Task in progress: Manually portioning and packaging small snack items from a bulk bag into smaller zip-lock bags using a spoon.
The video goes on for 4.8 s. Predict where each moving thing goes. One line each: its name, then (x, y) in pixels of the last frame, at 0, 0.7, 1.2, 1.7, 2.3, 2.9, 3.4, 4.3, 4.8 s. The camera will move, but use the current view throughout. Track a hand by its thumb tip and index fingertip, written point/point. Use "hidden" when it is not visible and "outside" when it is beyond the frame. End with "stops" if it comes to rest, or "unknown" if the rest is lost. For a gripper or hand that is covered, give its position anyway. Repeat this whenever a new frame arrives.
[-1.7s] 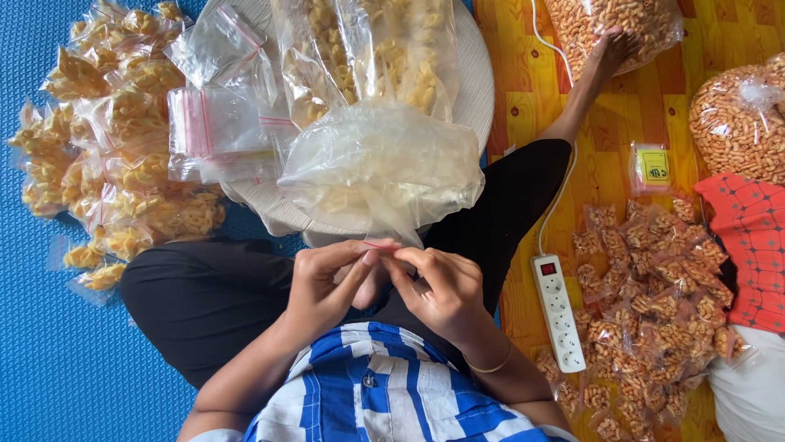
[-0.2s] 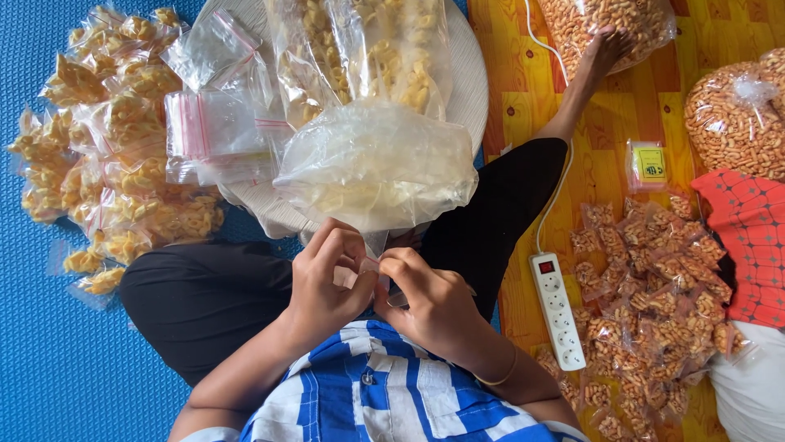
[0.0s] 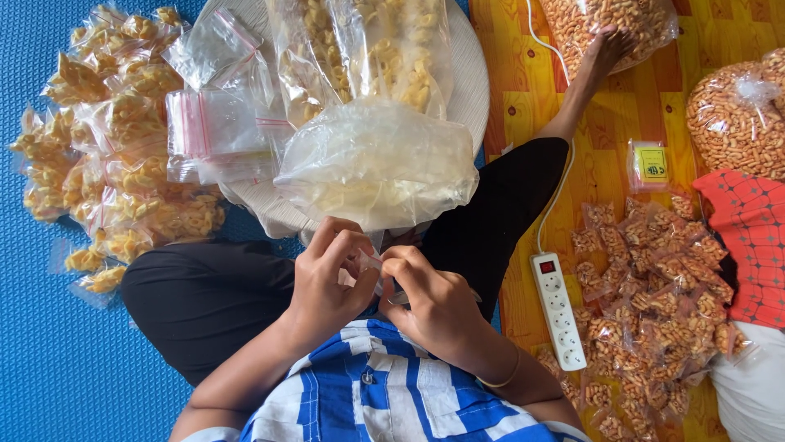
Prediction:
small clear zip-lock bag: (367, 265) (378, 266) (374, 268) (387, 274) (370, 268) (363, 250) (357, 248) (360, 245) (368, 246)
metal spoon: hidden hidden hidden hidden (452, 283) (400, 193) (411, 197) (428, 203) (470, 248)
left hand: (371, 259)/(373, 250) (369, 269)/(370, 238) (370, 273)/(367, 235) (386, 279)/(401, 246) (396, 262)/(389, 239) (396, 249)/(384, 232) (390, 244)/(378, 228) (390, 242)/(376, 225) (398, 246)/(381, 219)
right hand: (382, 283)/(380, 277) (410, 278)/(380, 274) (393, 282)/(382, 267) (392, 277)/(388, 291) (475, 294)/(430, 280) (381, 218)/(380, 198) (375, 179)/(384, 189) (455, 213)/(427, 205) (513, 243)/(478, 265)

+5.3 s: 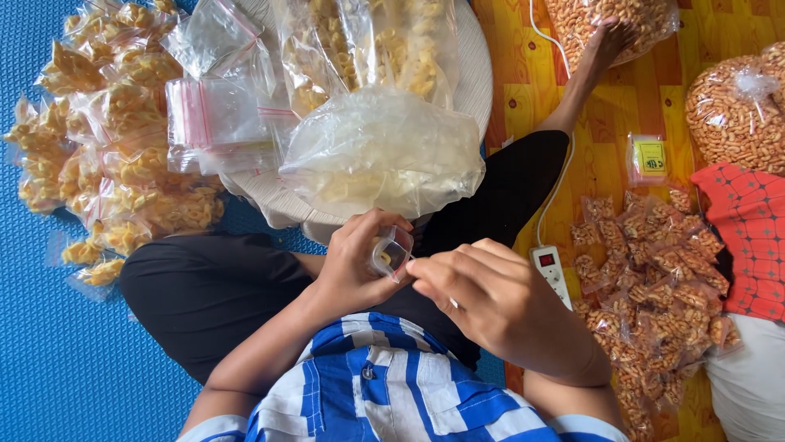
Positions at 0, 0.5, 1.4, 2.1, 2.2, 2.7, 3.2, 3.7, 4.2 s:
small clear zip-lock bag: (389, 254) (378, 245) (369, 245) (369, 241) (369, 241) (371, 242) (380, 252) (390, 248) (376, 246)
metal spoon: (423, 275) (457, 212) (404, 178) (441, 193) (446, 194) (474, 212) (477, 231) (420, 235) (422, 270)
left hand: (421, 265)/(408, 227) (402, 256)/(396, 226) (396, 250)/(391, 227) (397, 245)/(387, 222) (396, 244)/(386, 221) (397, 243)/(381, 221) (412, 259)/(401, 224) (426, 258)/(410, 225) (411, 256)/(400, 229)
right hand: (419, 275)/(406, 269) (491, 252)/(492, 245) (397, 172)/(401, 207) (493, 199)/(461, 198) (504, 201)/(471, 200) (555, 203)/(517, 212) (526, 195)/(503, 227) (422, 207)/(427, 239) (432, 326)/(436, 305)

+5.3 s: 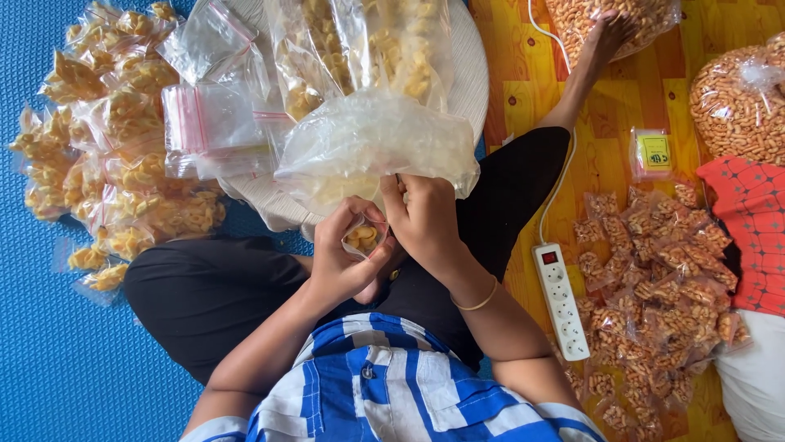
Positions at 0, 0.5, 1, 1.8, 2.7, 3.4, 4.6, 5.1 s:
small clear zip-lock bag: (364, 237) (364, 235) (365, 236) (372, 243) (375, 240) (377, 250) (362, 241) (359, 238)
metal spoon: (404, 194) (409, 181) (436, 192) (473, 235) (438, 288) (428, 287) (390, 182) (400, 188)
left hand: (397, 238)/(385, 219) (395, 241)/(382, 219) (398, 242)/(385, 217) (411, 243)/(396, 209) (408, 253)/(397, 215) (409, 259)/(400, 228) (395, 245)/(380, 219) (391, 240)/(377, 217)
right hand: (386, 172)/(392, 195) (425, 176)/(404, 179) (500, 195)/(465, 205) (547, 214)/(519, 246) (458, 396)/(462, 340) (451, 386)/(454, 331) (391, 174)/(396, 201) (432, 190)/(402, 196)

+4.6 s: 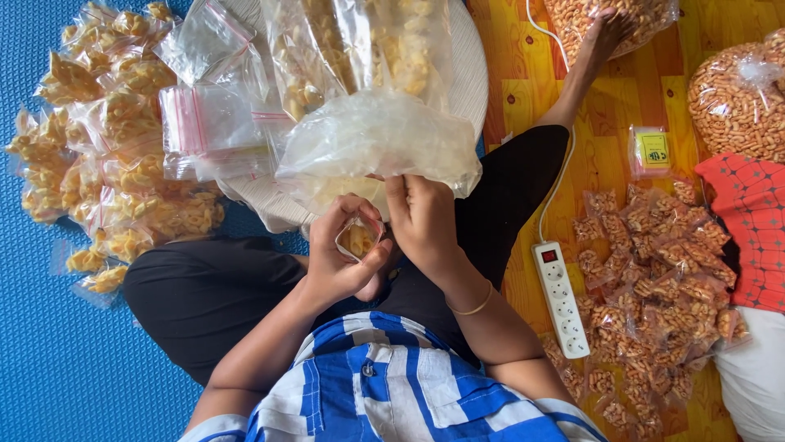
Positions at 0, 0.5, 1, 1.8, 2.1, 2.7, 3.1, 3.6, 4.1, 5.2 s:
small clear zip-lock bag: (359, 238) (357, 236) (353, 242) (347, 237) (338, 242) (364, 239) (366, 236) (358, 235) (373, 266) (381, 230)
metal spoon: (386, 179) (396, 185) (404, 186) (409, 194) (413, 194) (468, 243) (435, 256) (487, 237) (437, 279) (415, 263)
left hand: (392, 242)/(377, 217) (389, 237)/(375, 215) (384, 244)/(370, 219) (375, 239)/(362, 214) (371, 240)/(355, 220) (398, 241)/(381, 203) (399, 238)/(371, 186) (390, 240)/(364, 182) (392, 272)/(380, 197) (386, 214)/(387, 208)
right hand: (387, 171)/(393, 199) (428, 186)/(398, 193) (456, 195)/(421, 206) (467, 200)/(433, 212) (470, 199)/(434, 209) (572, 256)/(518, 276) (476, 351)/(468, 307) (627, 385)/(553, 310) (420, 230)/(409, 227) (389, 214)/(394, 209)

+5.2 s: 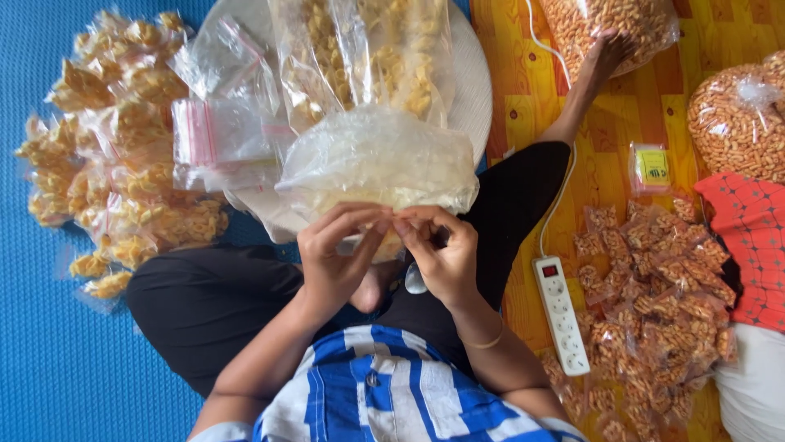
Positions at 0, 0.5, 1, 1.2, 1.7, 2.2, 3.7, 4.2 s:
small clear zip-lock bag: (385, 239) (377, 245) (4, 149) (92, 179) hidden hidden hidden hidden
metal spoon: (418, 273) (426, 272) (459, 272) (462, 275) (470, 229) (398, 194) hidden (414, 187)
large clear bulk bag of yellow snacks: (370, 113) (370, 113) (370, 113) (370, 113) (370, 113) (370, 113) (405, 83) (390, 93)
left hand: (391, 224)/(392, 217) (359, 219)/(367, 218) outside (81, 186)/(86, 189) (77, 155)/(73, 160) (337, 184)/(321, 132) (355, 164)/(353, 128) (288, 162)/(262, 120)
right hand: (393, 224)/(399, 219) (411, 231)/(417, 225) (562, 249)/(494, 253) (542, 255)/(477, 242) (568, 280)/(511, 228) (400, 252)/(394, 201) (376, 146)/(374, 148) (423, 214)/(415, 186)

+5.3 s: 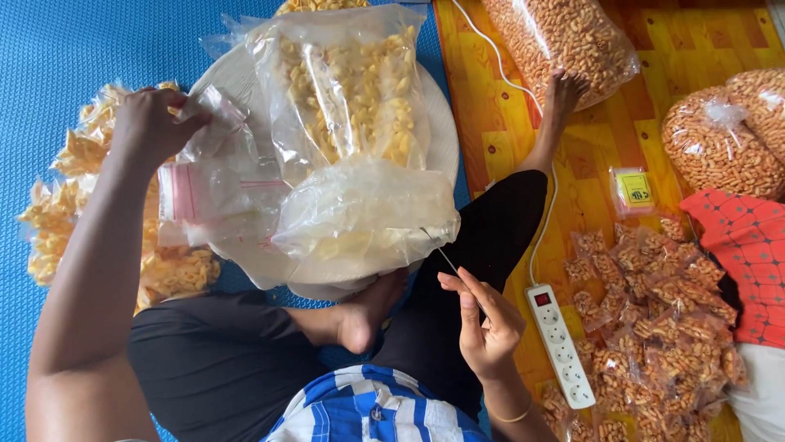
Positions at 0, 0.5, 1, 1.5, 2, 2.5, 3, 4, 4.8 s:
metal spoon: (444, 255) (431, 247) (439, 264) (432, 321) (391, 339) (399, 347) (374, 361) (399, 246) (379, 226)
small clear zip-lock bag: (213, 119) (230, 113) (225, 108) (278, 246) (329, 318) (341, 322) (348, 338) (329, 303) (326, 297)
left hand: (206, 117)/(187, 102) (220, 101)/(223, 93) (207, 100)/(187, 92) (304, 240)/(276, 212) (336, 316)/(342, 284) (351, 323)/(360, 288) (362, 334)/(382, 289) (367, 297)/(358, 274) (358, 292)/(351, 268)
right hand: (458, 291)/(461, 268) (453, 290)/(457, 265) (488, 316)/(471, 296) (498, 289)/(456, 305) (361, 322)/(357, 308) (370, 323)/(368, 309) (348, 379)/(356, 342) (396, 251)/(383, 242) (358, 219)/(372, 242)

